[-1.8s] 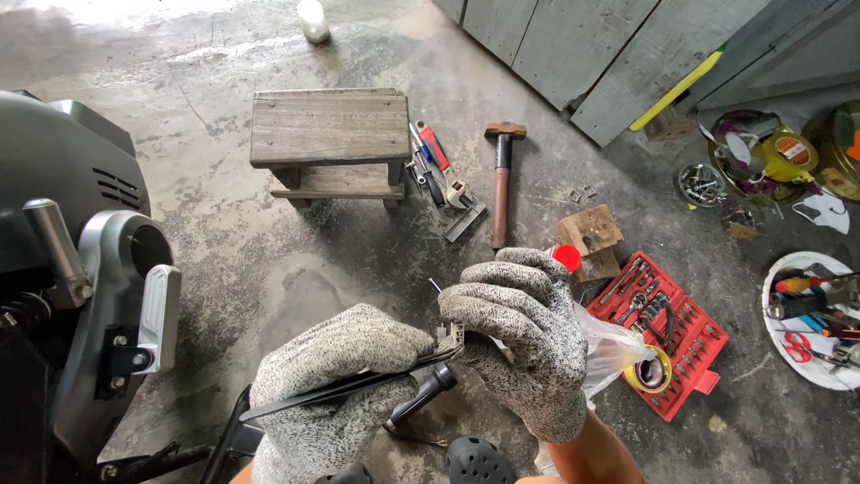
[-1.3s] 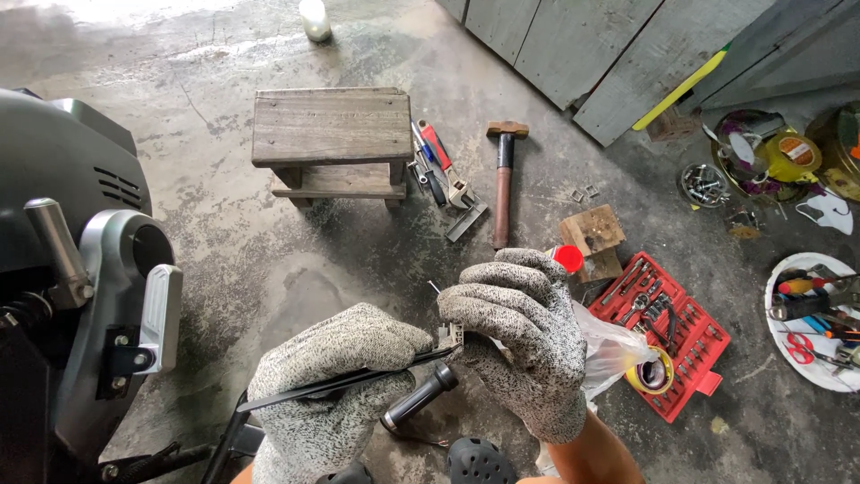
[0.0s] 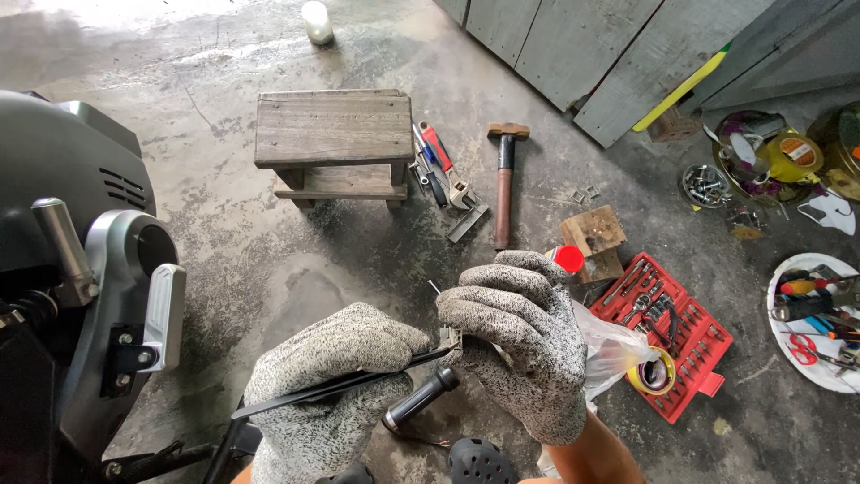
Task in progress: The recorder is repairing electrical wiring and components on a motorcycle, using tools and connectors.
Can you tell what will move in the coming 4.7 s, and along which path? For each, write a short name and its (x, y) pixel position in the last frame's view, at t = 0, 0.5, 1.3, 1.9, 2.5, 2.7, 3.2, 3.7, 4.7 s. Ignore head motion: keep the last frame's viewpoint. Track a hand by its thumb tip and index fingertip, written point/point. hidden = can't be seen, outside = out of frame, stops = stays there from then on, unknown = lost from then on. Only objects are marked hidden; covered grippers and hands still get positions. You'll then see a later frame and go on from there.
black tweezers: (343, 384) (308, 247) (363, 294) (356, 298) (356, 319) (343, 311) stops
small white connector with short colored wires: (449, 339) (519, 327) (529, 370) hidden (408, 321) (407, 267) (416, 286) (411, 294) (411, 284)
black throttle grip with cable: (422, 398) (422, 398) (422, 398) (422, 398) (422, 398) (422, 398) (422, 398) (406, 389) (393, 377)
left hand: (408, 378)/(398, 343) (347, 244)/(356, 229) (356, 298)/(349, 296) (344, 305)/(342, 298) (342, 321)/(340, 316) (377, 336)/(376, 322) (417, 364)/(419, 357) (408, 370)/(409, 364) (385, 415)/(392, 415)
right hand: (440, 340)/(447, 309) (537, 302)/(479, 280) (519, 268)/(471, 281) (493, 319)/(452, 280) (440, 265)/(435, 254) (429, 247)/(430, 239) (428, 292)/(436, 282) (433, 297)/(438, 285) (442, 319)/(443, 306)

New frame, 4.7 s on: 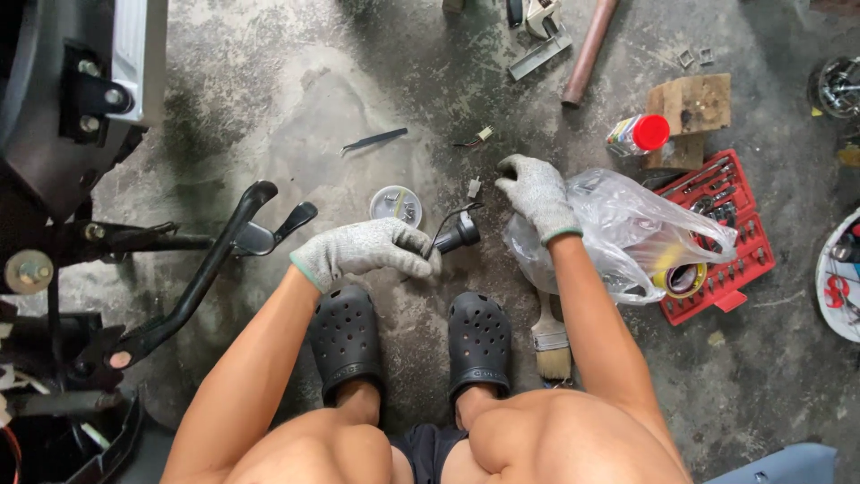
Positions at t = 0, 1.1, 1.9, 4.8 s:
black throttle grip with cable: (447, 241) (475, 253) (478, 267) (511, 245)
left hand: (427, 276)/(433, 276) (483, 313)/(478, 325) (435, 196)/(449, 195) (468, 197)/(478, 202)

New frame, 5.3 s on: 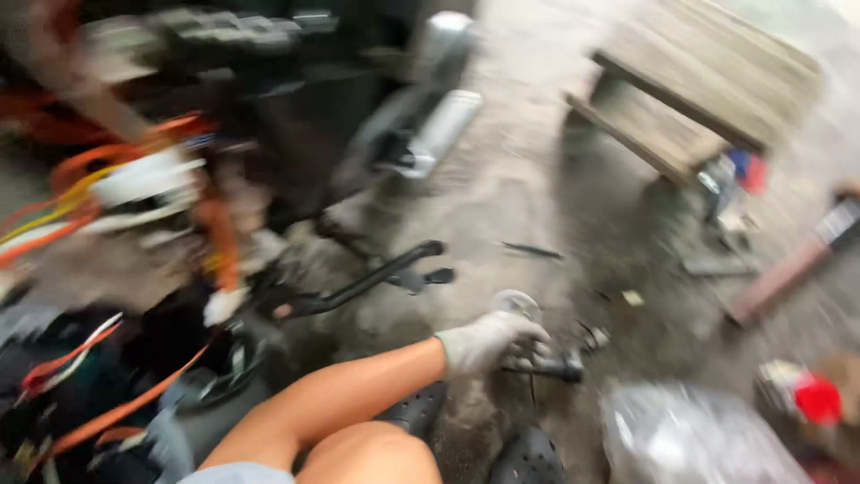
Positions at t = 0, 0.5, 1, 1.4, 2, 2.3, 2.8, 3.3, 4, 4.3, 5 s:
black throttle grip with cable: (544, 367) (527, 310) (526, 318) (528, 326) (524, 310) (521, 300) (556, 298) (579, 293) (557, 292) stops
left hand: (535, 326)/(541, 333) (514, 271)/(517, 281) (498, 229)/(502, 240) (471, 225)/(479, 232) (471, 212)/(482, 218) (528, 238)/(535, 246) (546, 254)/(565, 265) (587, 270)/(598, 252) (596, 299)/(600, 288) (596, 293)/(600, 279) (593, 298)/(593, 287)

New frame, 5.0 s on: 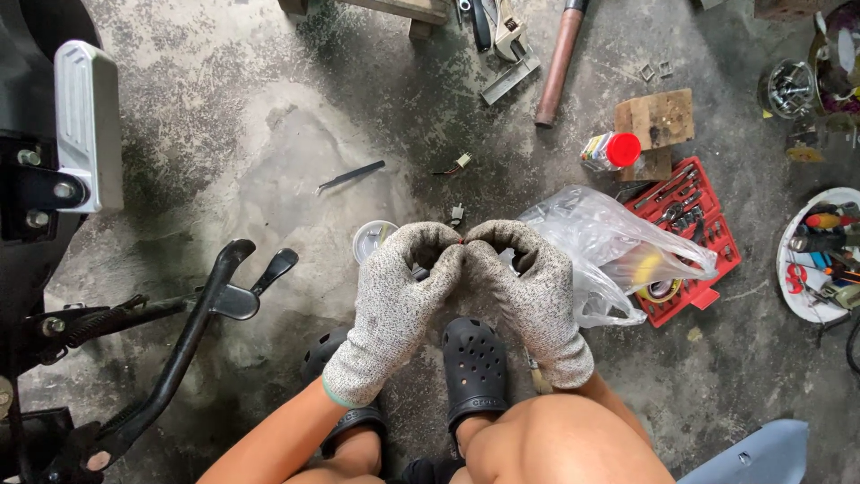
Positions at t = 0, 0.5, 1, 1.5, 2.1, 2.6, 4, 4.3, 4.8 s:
black throttle grip with cable: (425, 269) (438, 267) (447, 264) (449, 263) stops
left hand: (459, 256)/(453, 241) (449, 253)/(455, 247) (439, 251)/(439, 238) (451, 256)/(447, 239) (456, 275)/(452, 256) (452, 276)/(453, 257) (465, 281)/(462, 263) (465, 280)/(462, 261) (469, 288)/(467, 263)
right hand: (475, 251)/(475, 238) (467, 262)/(474, 250) (491, 256)/(493, 240) (476, 270)/(486, 249) (489, 276)/(466, 270) (483, 286)/(501, 269) (501, 286)/(497, 253) (496, 286)/(491, 252) (497, 277)/(498, 255)

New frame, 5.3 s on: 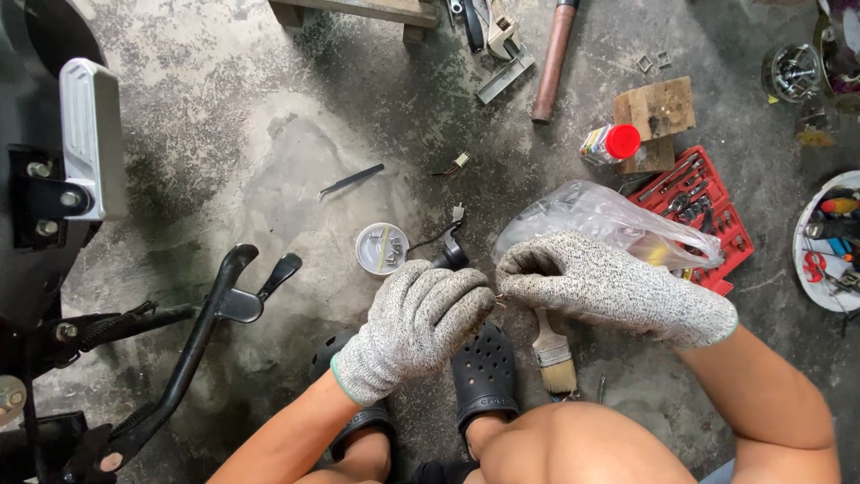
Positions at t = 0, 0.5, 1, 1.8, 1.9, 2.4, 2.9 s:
left hand: (473, 322)/(488, 291) (471, 292)/(468, 273) (469, 286)/(469, 265) (470, 315)/(479, 287) (463, 319)/(480, 293) (459, 287)/(454, 268) (446, 276)/(444, 261)
right hand: (507, 291)/(505, 295) (514, 272)/(508, 248) (517, 295)/(505, 264) (500, 296)/(501, 280) (503, 299)/(506, 297) (511, 282)/(514, 259) (512, 307)/(474, 279)

